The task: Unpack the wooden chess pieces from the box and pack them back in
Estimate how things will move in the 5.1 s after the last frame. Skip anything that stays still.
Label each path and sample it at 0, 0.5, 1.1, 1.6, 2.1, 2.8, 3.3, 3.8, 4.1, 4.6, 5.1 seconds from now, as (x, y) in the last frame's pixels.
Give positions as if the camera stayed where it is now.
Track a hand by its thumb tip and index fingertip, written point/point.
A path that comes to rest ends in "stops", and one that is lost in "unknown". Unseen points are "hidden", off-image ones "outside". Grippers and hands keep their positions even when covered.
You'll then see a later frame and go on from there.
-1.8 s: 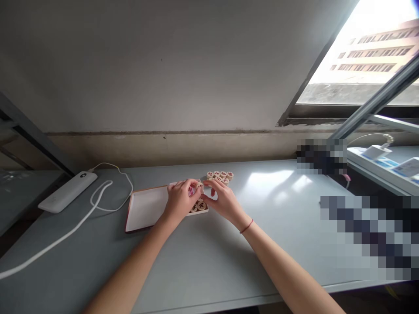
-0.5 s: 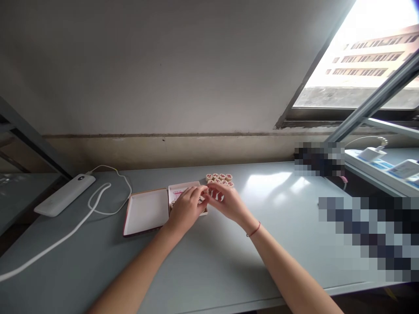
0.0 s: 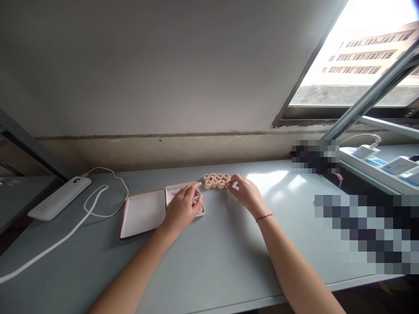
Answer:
round wooden chess piece: hidden hidden hidden (169, 198) (183, 202) (196, 202) (210, 194) hidden hidden hidden hidden
left hand: (199, 196)/(202, 185) (190, 188)/(196, 186) (174, 202)/(176, 206) (173, 200)/(173, 199) (184, 206)/(185, 203) (190, 213)/(192, 204) (189, 209)/(193, 198) (184, 206)/(190, 199) (184, 206)/(190, 200) (174, 202)/(183, 197) (181, 205)/(188, 200)
right hand: (232, 185)/(231, 185) (223, 184)/(219, 180) (195, 218)/(196, 196) (193, 217)/(195, 195) (202, 197)/(203, 202) (200, 200)/(203, 206) (215, 189)/(219, 197) (208, 199)/(218, 201) (210, 196)/(215, 198) (214, 197)/(218, 203) (191, 215)/(197, 197)

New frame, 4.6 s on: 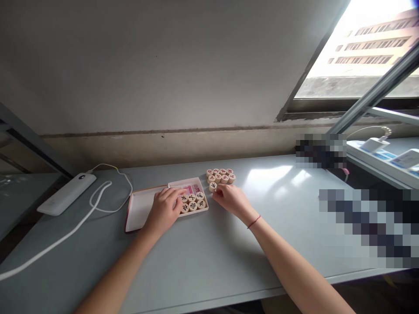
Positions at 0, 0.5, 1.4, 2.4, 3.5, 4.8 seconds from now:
round wooden chess piece: hidden hidden (208, 184) (220, 187) hidden hidden
left hand: (177, 197)/(186, 192) (185, 200)/(191, 195) (194, 203)/(193, 189) (182, 194)/(184, 196) (189, 200)/(191, 195) (198, 195)/(198, 192)
right hand: (217, 192)/(221, 198) (195, 209)/(200, 192) (211, 186)/(211, 192) (219, 179)/(227, 190) (220, 191)/(228, 193) (200, 199)/(202, 198)

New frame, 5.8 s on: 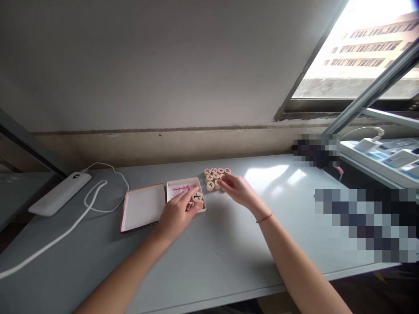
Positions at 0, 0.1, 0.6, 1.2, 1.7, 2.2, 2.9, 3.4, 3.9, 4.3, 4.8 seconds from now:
round wooden chess piece: (197, 195) (201, 197) (230, 183) (224, 184) stops
round wooden chess piece: hidden hidden hidden hidden (198, 196) (199, 192) (233, 185) (232, 186) (232, 186) (232, 186) hidden
round wooden chess piece: hidden hidden hidden hidden hidden hidden (191, 192) (198, 199) (209, 191) (235, 184) (233, 184)
left hand: (200, 201)/(200, 189) (203, 204)/(203, 191) (196, 199)/(199, 193) (191, 197)/(195, 193) (199, 199)/(200, 199) (198, 196)/(199, 191) (192, 195)/(195, 187) (204, 204)/(205, 197) (205, 206)/(207, 194) (200, 204)/(206, 201) (194, 198)/(201, 197)
right hand: (218, 182)/(224, 190) (205, 192)/(210, 202) (230, 185)/(237, 191) (227, 191)/(235, 193) (204, 213)/(199, 196) (202, 203)/(202, 203) (236, 187)/(242, 193) (202, 199)/(206, 208) (212, 191)/(217, 199) (237, 184)/(244, 192) (232, 189)/(238, 194)

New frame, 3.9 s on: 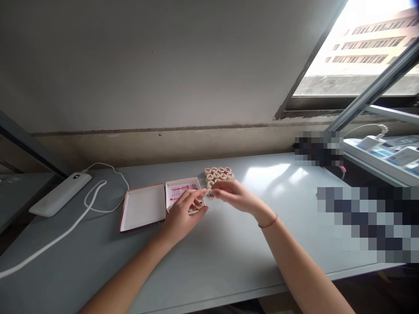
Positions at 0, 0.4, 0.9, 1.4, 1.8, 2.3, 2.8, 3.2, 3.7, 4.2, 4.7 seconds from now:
round wooden chess piece: (209, 192) (236, 185) (234, 184) stops
round wooden chess piece: hidden hidden hidden hidden (172, 211) (180, 199) (215, 199) (214, 199) (213, 198) hidden hidden
round wooden chess piece: hidden hidden hidden hidden hidden hidden (183, 190) (192, 198) (215, 192) (212, 193) (211, 192)
left hand: (205, 207)/(208, 195) (201, 205)/(206, 202) (194, 199)/(201, 198) (173, 205)/(176, 206) (173, 215)/(173, 212) (182, 204)/(180, 198) (187, 196)/(185, 191) (196, 204)/(194, 195) (191, 207)/(191, 195) (185, 217)/(185, 207) (185, 209)/(184, 209)
right hand: (212, 192)/(217, 200) (238, 185)/(245, 192) (232, 190)/(239, 194) (205, 203)/(205, 191) (196, 216)/(197, 202) (199, 210)/(198, 200) (216, 199)/(221, 202) (207, 198)/(211, 201) (215, 192)/(225, 202) (214, 200)/(223, 203) (201, 213)/(198, 205)

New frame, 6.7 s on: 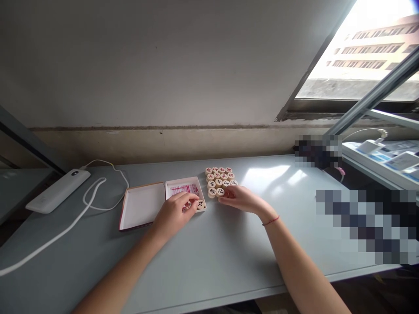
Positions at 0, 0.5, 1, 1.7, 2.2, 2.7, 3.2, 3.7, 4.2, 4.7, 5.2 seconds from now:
round wooden chess piece: hidden (189, 208) (192, 203) (228, 196) (227, 196) (227, 196) hidden hidden hidden hidden hidden
round wooden chess piece: hidden hidden hidden (191, 200) (205, 205) (233, 192) (227, 191) stops
round wooden chess piece: (201, 205) (201, 205) (201, 205) (201, 205) (201, 205) (201, 205) (201, 205) (200, 207) (199, 206) (237, 193) (235, 195)
round wooden chess piece: hidden hidden hidden hidden hidden hidden hidden hidden hidden (194, 195) (204, 206)
left hand: (196, 202)/(200, 202) (194, 214)/(190, 209) (197, 207)/(197, 204) (194, 205)/(197, 197) (206, 211)/(208, 200) (201, 207)/(205, 207) (199, 209)/(200, 203) (200, 214)/(198, 208) (200, 208)/(199, 209) (196, 198)/(198, 193) (209, 213)/(205, 205)
right hand: (220, 200)/(231, 201) (208, 211)/(205, 198) (201, 210)/(200, 205) (229, 195)/(238, 202) (208, 204)/(214, 211) (233, 194)/(242, 198) (228, 200)/(238, 200) (208, 216)/(198, 202) (203, 211)/(199, 211) (239, 192)/(242, 199) (227, 189)/(236, 198)

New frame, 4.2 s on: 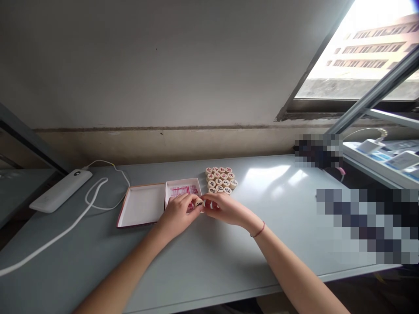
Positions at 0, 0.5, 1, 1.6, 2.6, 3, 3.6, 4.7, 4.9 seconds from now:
folded paper chessboard with red lines: (183, 191) (183, 191) (183, 191) (183, 191) (183, 191) (180, 204) (182, 198) (234, 213) (234, 213)
round wooden chess piece: (200, 203) (237, 191) (235, 193) (235, 193) hidden hidden hidden hidden hidden
round wooden chess piece: hidden (195, 193) (204, 204) (240, 184) (234, 187) stops
left hand: (201, 205)/(200, 206) (196, 196)/(198, 191) (210, 211)/(205, 203) (208, 212)/(208, 205) (171, 188)/(169, 187) (166, 193)/(166, 186) (165, 190)/(166, 186) (190, 245)/(183, 249) (186, 241)/(182, 248)
right hand: (203, 209)/(200, 209) (239, 191)/(242, 197) (227, 187)/(236, 196) (241, 185)/(251, 192) (231, 197)/(242, 199) (188, 194)/(186, 190) (196, 186)/(192, 186) (201, 244)/(205, 244) (200, 242)/(203, 244)

